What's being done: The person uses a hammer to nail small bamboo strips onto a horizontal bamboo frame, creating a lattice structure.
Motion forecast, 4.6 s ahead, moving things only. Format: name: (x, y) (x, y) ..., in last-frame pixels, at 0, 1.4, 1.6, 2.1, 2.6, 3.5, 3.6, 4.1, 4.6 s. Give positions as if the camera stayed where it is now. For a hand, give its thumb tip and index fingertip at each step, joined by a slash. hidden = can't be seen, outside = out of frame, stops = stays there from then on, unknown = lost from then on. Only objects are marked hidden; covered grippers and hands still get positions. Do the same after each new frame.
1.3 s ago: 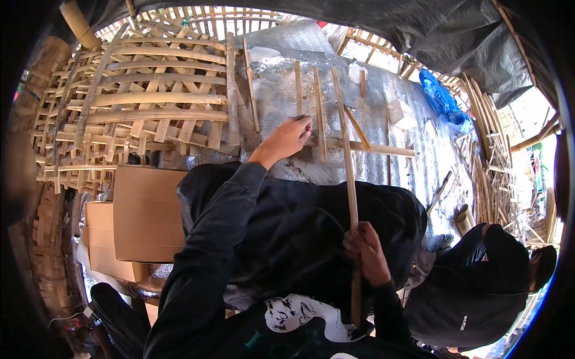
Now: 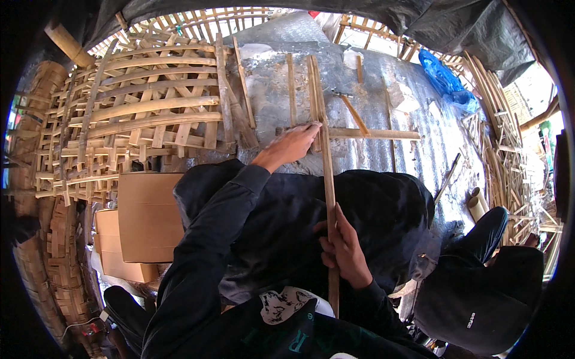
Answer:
long bamboo strip: (329, 180) (327, 178) (328, 174) (309, 176) (306, 178) (306, 176) (305, 170) (335, 130) (450, 25)
left hand: (313, 138)/(320, 124) (312, 138)/(319, 123) (311, 135)/(320, 120) (295, 123)/(300, 109) (293, 125)/(301, 110) (294, 124)/(298, 114) (293, 123)/(297, 114) (272, 110)/(272, 108) (271, 123)/(273, 119)
right hand: (335, 228)/(336, 203) (331, 228)/(333, 204) (328, 231)/(333, 208) (315, 232)/(317, 207) (309, 234)/(312, 209) (303, 151)/(296, 158) (303, 143)/(295, 150) (335, 112)/(331, 126) (448, 24)/(443, 46)

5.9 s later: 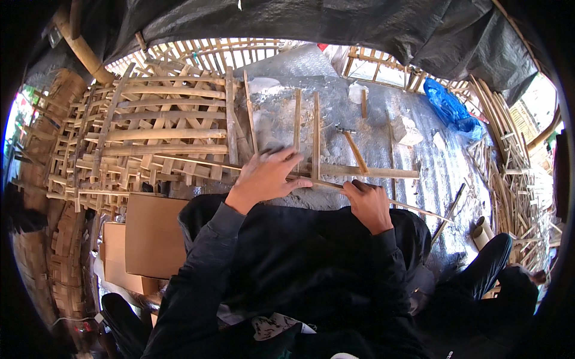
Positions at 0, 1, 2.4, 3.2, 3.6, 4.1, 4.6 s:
long bamboo strip: (292, 177) (392, 155) (395, 6) (422, 69) (411, 98) (415, 92) (374, 129)
left hand: (310, 184)/(300, 159) (391, 167)/(359, 166) (274, 71)/(264, 103) (380, 120)/(331, 130) (418, 118)/(383, 120) (324, 106)/(313, 71) (242, 132)/(229, 130)
right hand: (346, 192)/(350, 190) (452, 149)/(458, 140) (369, 19)/(354, 5) (496, 97)/(492, 51) (536, 105)/(537, 94) (525, 148)/(525, 147) (475, 177)/(481, 170)

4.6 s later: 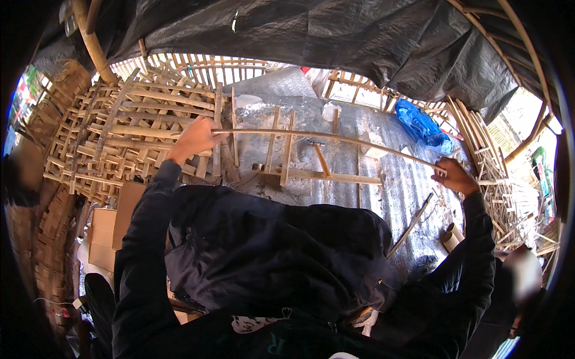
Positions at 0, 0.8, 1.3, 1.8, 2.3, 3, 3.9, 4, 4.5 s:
long bamboo strip: (332, 136) (307, 172) (310, 132) (315, 92) (310, 92) (336, 70) (297, 175) (298, 187) (284, 173)
left hand: (226, 136)/(215, 134) (200, 164)/(189, 163) (207, 159)/(200, 158) (227, 149)/(221, 155) (228, 160)/(223, 165) (270, 176)/(264, 187) (163, 143)/(170, 134) (164, 154)/(170, 144) (159, 171)/(162, 163)
right hand: (432, 179)/(439, 173) (399, 210)/(412, 217) (389, 205)/(393, 219) (376, 176)/(377, 186) (365, 177)/(366, 182) (334, 174)/(336, 182) (410, 181)/(420, 194) (402, 185)/(413, 196) (383, 174)/(388, 184)

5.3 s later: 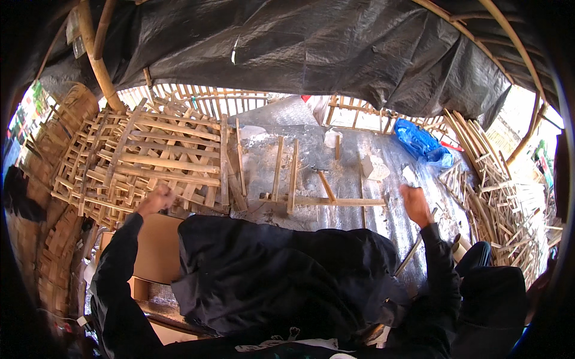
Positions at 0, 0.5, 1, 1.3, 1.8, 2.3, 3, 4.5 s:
long bamboo strip: (327, 161) (346, 138) (369, 176) (382, 177) (380, 171) (331, 178) (307, 178) (302, 178)
short broken bamboo strip: hidden (225, 101) (289, 152) (338, 157) (357, 168) (352, 169) stops
left hand: (171, 200)/(168, 198) (219, 170)/(215, 169) (291, 167)/(294, 175) (339, 167)/(342, 175) (353, 179)/(343, 179) (281, 193)/(281, 181) (294, 205)/(294, 188) (292, 214)/(298, 189)
right hand: (402, 190)/(407, 198) (354, 181)/(355, 187) (358, 195)/(363, 192) (371, 195)/(377, 190) (369, 196)/(373, 189) (327, 198)/(331, 185) (305, 193)/(308, 182) (307, 201)/(307, 183)

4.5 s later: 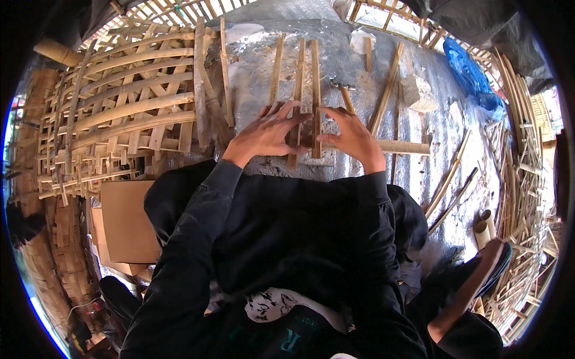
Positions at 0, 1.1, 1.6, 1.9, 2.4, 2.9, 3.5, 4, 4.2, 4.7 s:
left hand: (300, 153)/(309, 116) (265, 136)/(267, 109) (265, 136)/(263, 112) (265, 136)/(263, 111) (261, 136)/(271, 107) (280, 151)/(302, 123) (282, 155)/(303, 126) (291, 166)/(302, 122) stops
right hand: (322, 135)/(324, 108) (316, 152)/(315, 135) (318, 150)/(318, 136) (319, 150)/(319, 136) (319, 150)/(319, 137) (321, 151)/(319, 139) (320, 152)/(319, 139) (318, 152)/(319, 139) stops

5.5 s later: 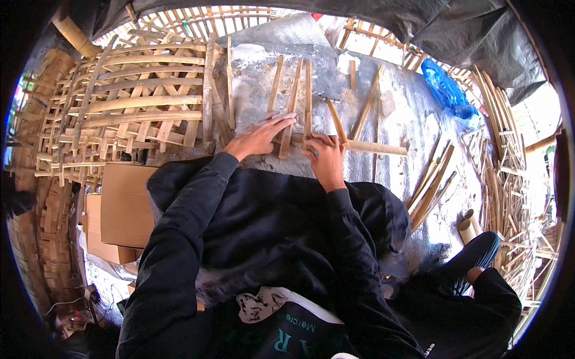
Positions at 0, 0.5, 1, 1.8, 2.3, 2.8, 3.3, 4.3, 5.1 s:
wooden-handled hammer: (336, 119) (336, 119) (336, 119) (334, 117) (362, 93) (393, 110) (413, 125) (406, 126) (392, 129)
left hand: (267, 140)/(295, 120) (268, 139)/(296, 119) (271, 139)/(294, 120) (271, 146)/(302, 123) (275, 151)/(309, 133) (273, 152)/(308, 133) (273, 150)/(308, 132) (232, 92)/(234, 106) (270, 110)/(260, 124)
right hand: (304, 153)/(307, 143) (304, 152)/(307, 142) (305, 152)/(308, 143) (329, 132)/(339, 126) (360, 119)/(364, 109) (376, 125)/(377, 136) (394, 134)/(396, 144) (393, 138)/(395, 147) (387, 133)/(388, 139)

